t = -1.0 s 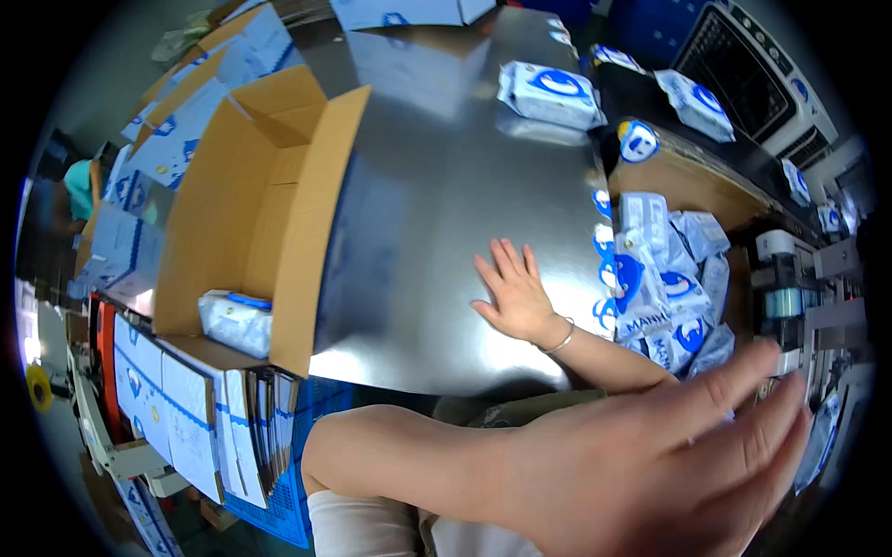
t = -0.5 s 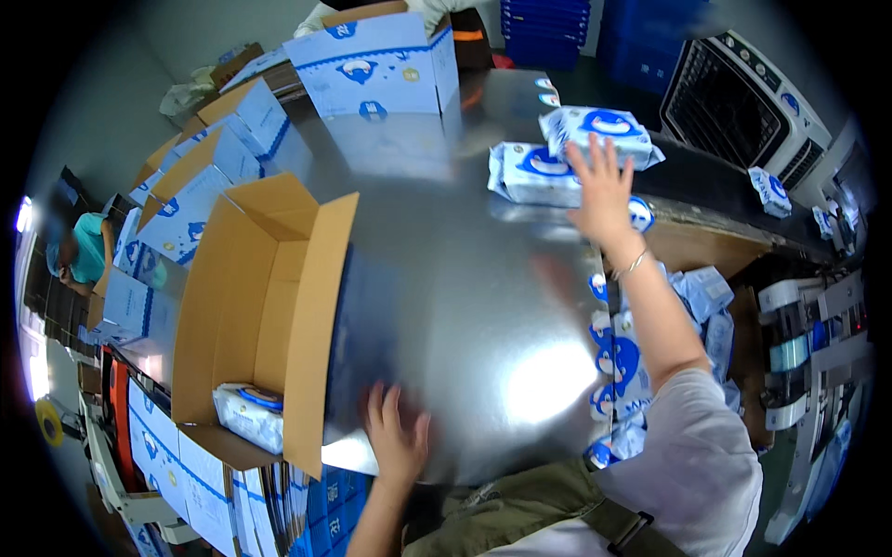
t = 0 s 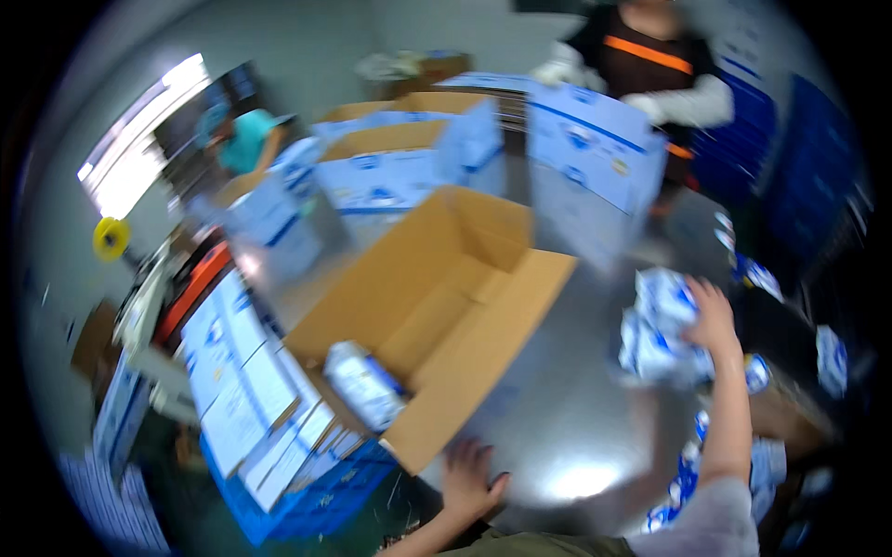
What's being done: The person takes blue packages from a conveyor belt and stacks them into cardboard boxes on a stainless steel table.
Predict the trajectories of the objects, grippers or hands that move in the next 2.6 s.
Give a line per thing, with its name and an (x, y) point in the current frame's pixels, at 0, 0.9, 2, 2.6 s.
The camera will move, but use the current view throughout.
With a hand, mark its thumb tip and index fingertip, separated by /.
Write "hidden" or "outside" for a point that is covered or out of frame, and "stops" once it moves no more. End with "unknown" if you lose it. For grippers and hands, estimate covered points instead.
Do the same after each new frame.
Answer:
blue and white wipes pack: (661, 354) (581, 432) (510, 479) (502, 483)
blue and white wipes pack: (669, 302) (538, 520) (614, 431) (585, 442)
blue and white wipes pack: (831, 359) (831, 359) (831, 359) (648, 407)
blue and white wipes pack: hidden hidden (772, 296) (667, 375)
left hand: (506, 478)/(488, 452) (547, 488)/(543, 438) (570, 464)/(563, 420) (571, 475)/(566, 439)
right hand: (686, 335)/(689, 280) (591, 427)/(614, 363) (770, 327)/(771, 276) (649, 426)/(659, 371)

